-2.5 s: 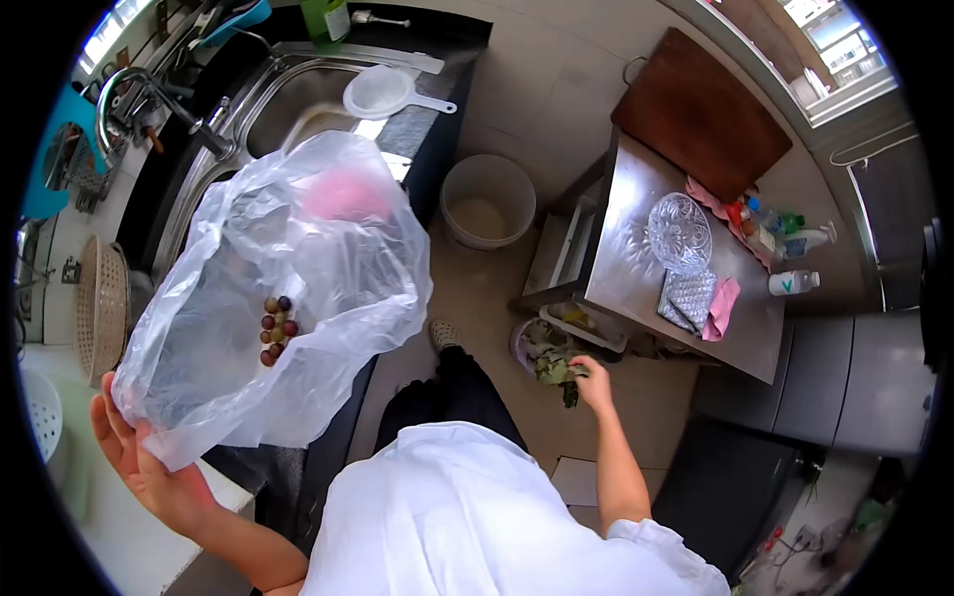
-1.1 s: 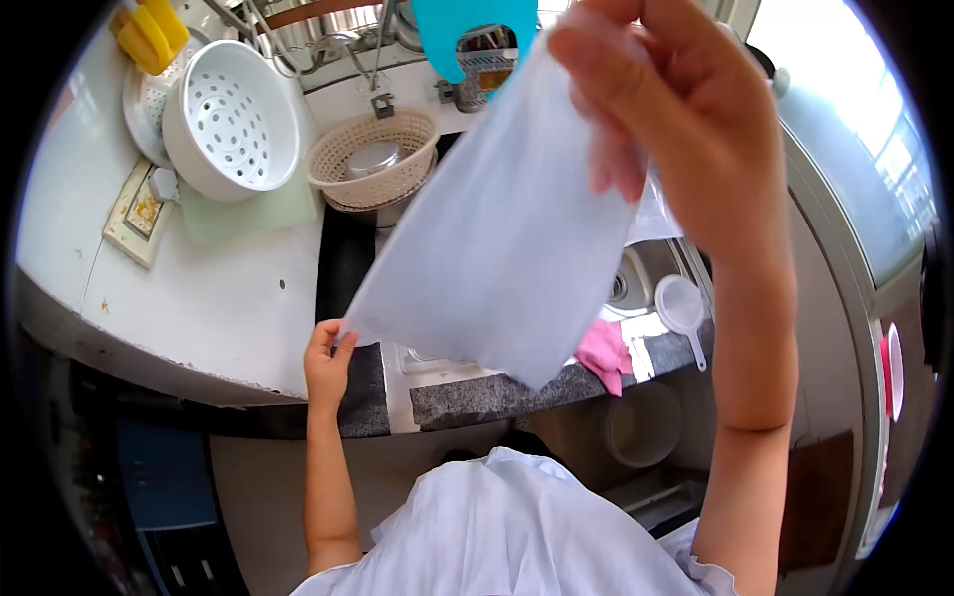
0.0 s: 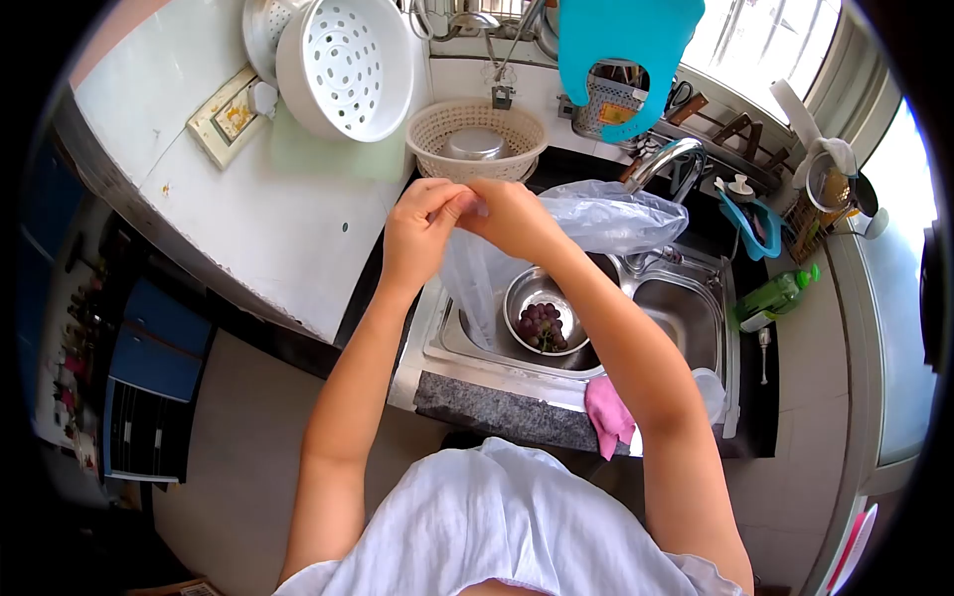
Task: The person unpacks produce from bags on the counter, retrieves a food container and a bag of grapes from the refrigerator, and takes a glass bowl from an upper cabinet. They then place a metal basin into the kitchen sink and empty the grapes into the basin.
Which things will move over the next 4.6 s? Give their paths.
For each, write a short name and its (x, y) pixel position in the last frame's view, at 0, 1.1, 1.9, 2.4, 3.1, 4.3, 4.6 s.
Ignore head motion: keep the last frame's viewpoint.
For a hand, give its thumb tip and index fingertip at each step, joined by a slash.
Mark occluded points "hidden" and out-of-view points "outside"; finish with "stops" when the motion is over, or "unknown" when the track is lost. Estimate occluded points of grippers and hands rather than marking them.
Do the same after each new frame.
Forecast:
translucent plastic bag: (544, 238) (511, 253) (603, 243) (613, 234) (548, 302) hidden hidden
left hand: (466, 199)/(463, 191) (400, 295)/(393, 293) (520, 176)/(513, 170) (554, 169)/(540, 159) (498, 277)/(526, 253) (434, 508)/(441, 496) (450, 505)/(458, 493)
right hand: (460, 220)/(473, 205) (574, 187)/(573, 186) (725, 241)/(727, 235) (710, 234)/(711, 231) (557, 356)/(633, 300) outside outside

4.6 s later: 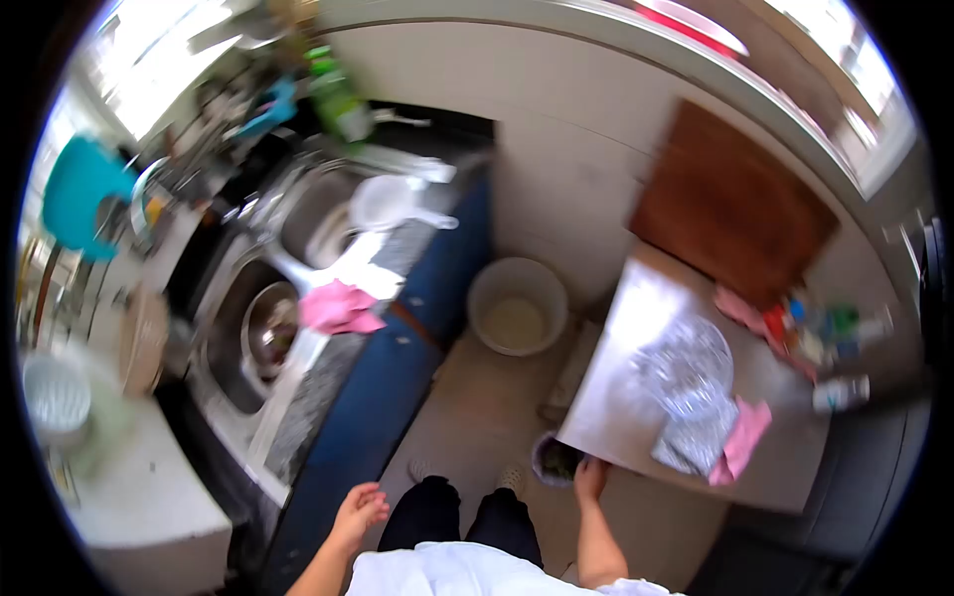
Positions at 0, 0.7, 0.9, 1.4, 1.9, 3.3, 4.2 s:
round metal basin: (271, 328) (271, 328) (265, 330) (278, 323) (271, 324) (215, 352) (215, 352)
left hand: (378, 502)/(376, 487) (261, 375)/(249, 361) (269, 376)/(250, 364) (268, 365)/(264, 357) (262, 360)/(259, 362) (211, 450)/(217, 439) (215, 455)/(219, 445)
right hand: (585, 458)/(594, 448) (274, 324)/(264, 317) (270, 305)/(260, 301) (297, 303)/(302, 303) (294, 303)/(296, 304) (267, 392)/(261, 392) (294, 387)/(288, 386)

